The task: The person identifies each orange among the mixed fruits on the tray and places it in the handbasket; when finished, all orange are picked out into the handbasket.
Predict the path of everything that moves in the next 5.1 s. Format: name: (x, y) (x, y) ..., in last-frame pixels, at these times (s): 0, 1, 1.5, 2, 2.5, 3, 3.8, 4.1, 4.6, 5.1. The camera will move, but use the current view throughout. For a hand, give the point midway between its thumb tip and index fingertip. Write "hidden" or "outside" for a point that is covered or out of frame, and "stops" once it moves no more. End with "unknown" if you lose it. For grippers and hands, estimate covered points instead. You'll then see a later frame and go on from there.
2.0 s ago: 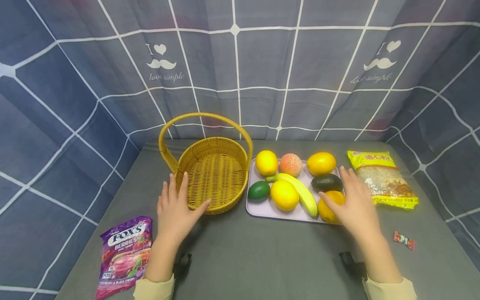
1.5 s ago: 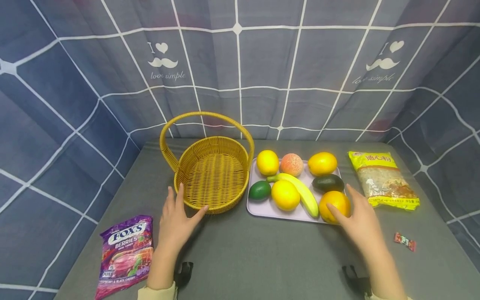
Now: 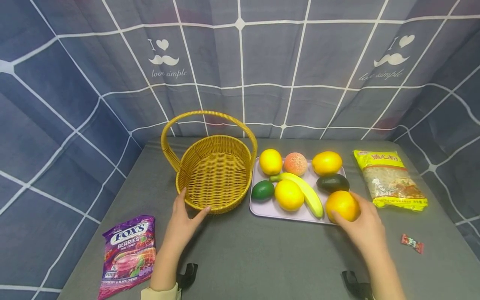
orange: (342, 208) (301, 172) (253, 170) (215, 175) (203, 183) (199, 190) stops
right hand: (344, 203) (302, 170) (251, 168) (213, 171) (199, 179) (194, 187) (206, 185) (225, 188) (280, 182) (297, 184)

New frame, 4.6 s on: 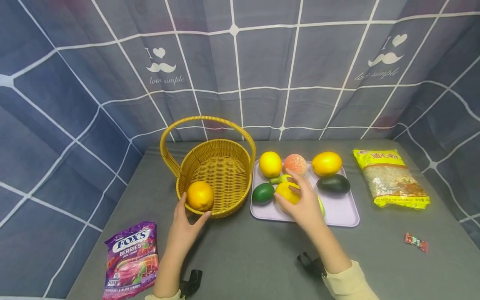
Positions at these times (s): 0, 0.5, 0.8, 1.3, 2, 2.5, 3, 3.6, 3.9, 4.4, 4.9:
orange: (287, 196) (287, 196) (289, 197) (288, 198) (290, 196) (291, 188) (268, 182) (234, 181) (223, 179) (212, 170) (210, 170)
right hand: (279, 184) (297, 186) (293, 191) (288, 195) (291, 195) (294, 188) (269, 181) (233, 178) (222, 176) (210, 165) (208, 164)

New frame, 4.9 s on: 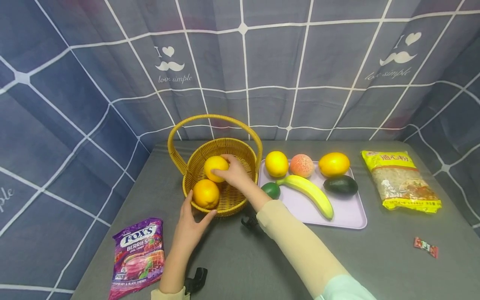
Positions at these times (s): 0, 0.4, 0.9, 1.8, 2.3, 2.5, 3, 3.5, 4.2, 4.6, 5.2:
right hand: (215, 163) (215, 164) (214, 165) (218, 163) (233, 162) (249, 156) (277, 145) (277, 151) (271, 158) stops

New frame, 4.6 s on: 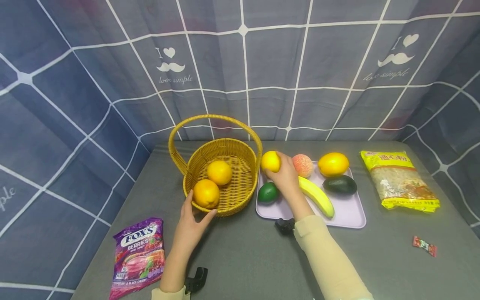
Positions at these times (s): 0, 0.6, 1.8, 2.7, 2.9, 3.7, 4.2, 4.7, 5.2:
orange: (271, 163) (273, 162) (272, 163) (229, 186) (228, 187) (232, 190) (237, 186) stops
right hand: (271, 161) (273, 160) (275, 165) (226, 187) (224, 188) (225, 191) (235, 183) (273, 165) (320, 150)

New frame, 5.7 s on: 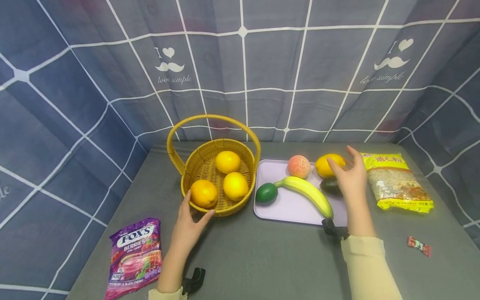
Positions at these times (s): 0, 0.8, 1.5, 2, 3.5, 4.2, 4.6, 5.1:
orange: (330, 166) (330, 165) (329, 165) (329, 164) (273, 167) (228, 167) (215, 163) (212, 163)
right hand: (341, 151) (340, 158) (334, 160) (333, 160) (275, 167) (226, 166) (212, 160) (210, 161)

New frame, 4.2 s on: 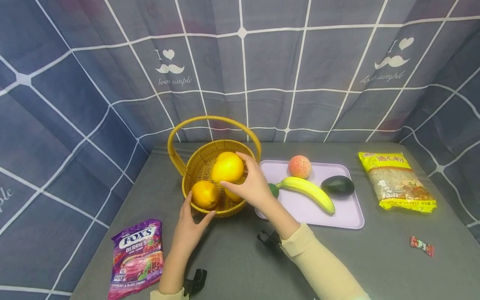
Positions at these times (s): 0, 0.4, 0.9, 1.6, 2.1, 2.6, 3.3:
orange: (228, 168) (215, 164) (213, 164) (211, 166) (209, 168) stops
right hand: (226, 167) (213, 161) (210, 162) (208, 163) (208, 162) (213, 159) (239, 164)

